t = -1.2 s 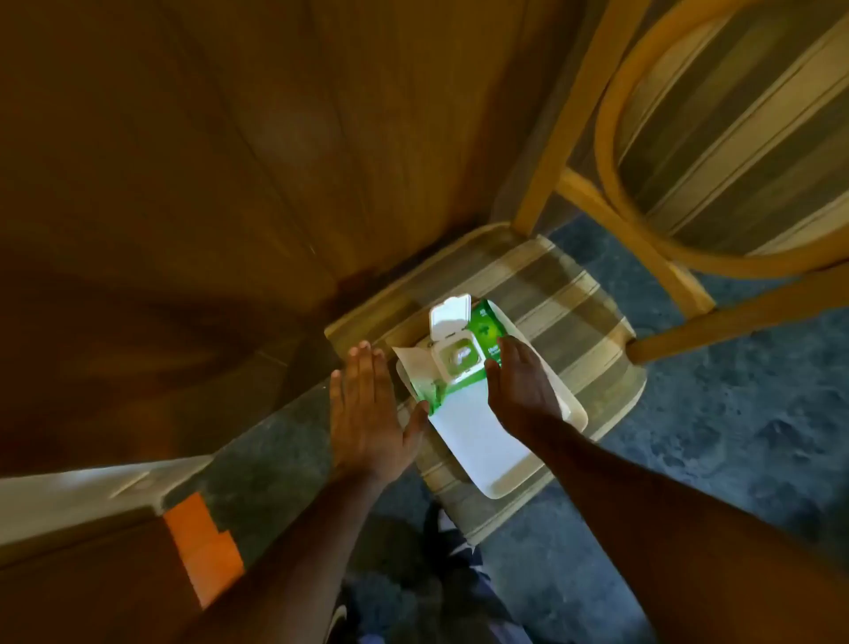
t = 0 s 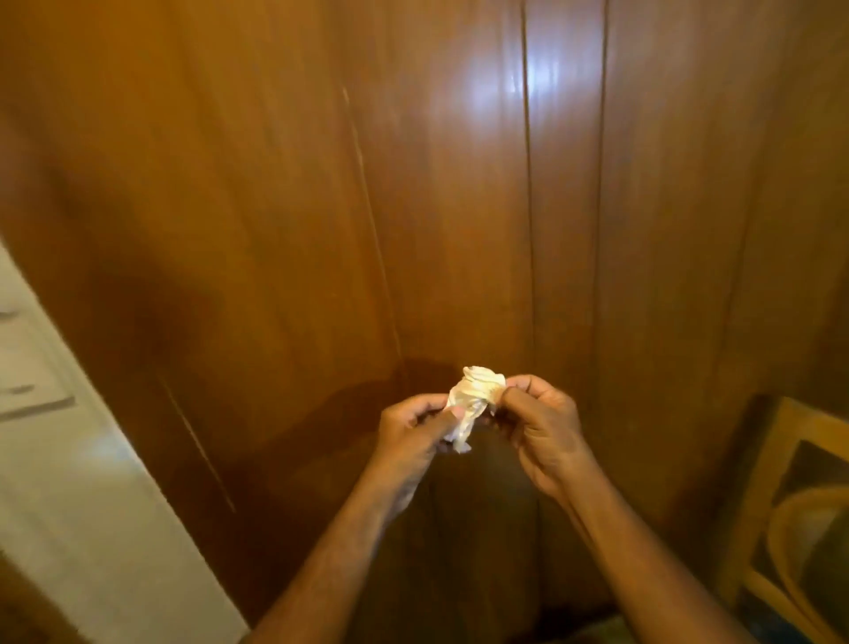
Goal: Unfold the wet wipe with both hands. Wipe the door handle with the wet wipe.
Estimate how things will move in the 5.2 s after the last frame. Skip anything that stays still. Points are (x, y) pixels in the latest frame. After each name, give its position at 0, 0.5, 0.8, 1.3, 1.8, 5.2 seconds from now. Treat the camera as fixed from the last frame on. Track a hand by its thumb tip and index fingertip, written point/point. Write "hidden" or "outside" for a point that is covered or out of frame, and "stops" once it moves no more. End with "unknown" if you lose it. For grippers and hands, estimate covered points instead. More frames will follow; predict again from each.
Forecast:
white wet wipe: (472, 400) (445, 378) (403, 381) (386, 397) (342, 422) outside
left hand: (461, 410)/(467, 402) (353, 360)/(368, 361) (376, 373)/(387, 365) (320, 359)/(328, 360) (294, 331)/(312, 343) outside
right hand: (492, 397)/(493, 393) (449, 325)/(452, 307) (410, 336)/(408, 327) (421, 334)/(424, 353) (391, 370)/(406, 408) outside

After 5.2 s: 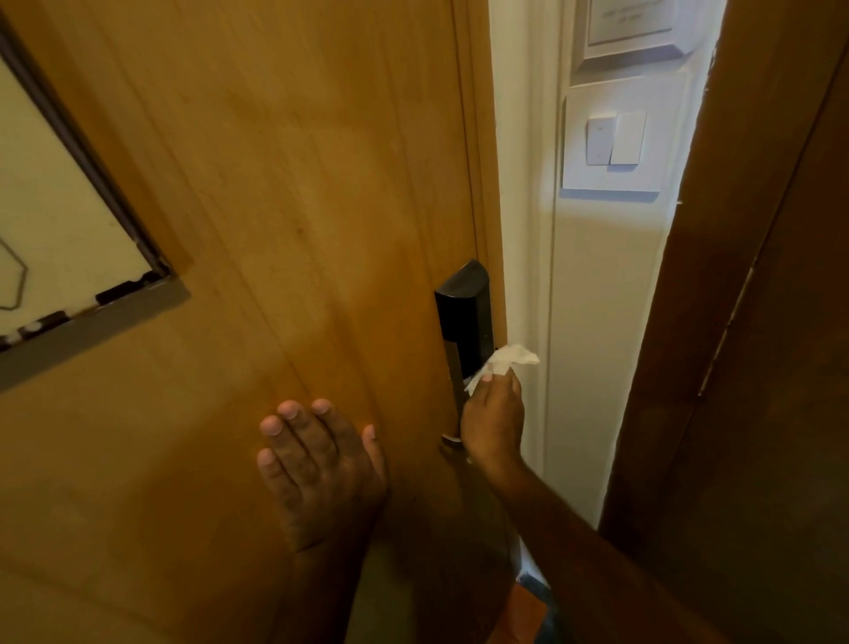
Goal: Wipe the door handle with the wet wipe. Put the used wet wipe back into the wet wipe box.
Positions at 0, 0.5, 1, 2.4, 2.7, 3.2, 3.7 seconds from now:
white wet wipe: (504, 361) (503, 360) (489, 391) (582, 386) (734, 410) outside outside
right hand: (487, 377)/(497, 370) (483, 379)/(482, 381) (466, 394)/(481, 382) (598, 351)/(587, 351) (776, 420)/(755, 392) outside outside

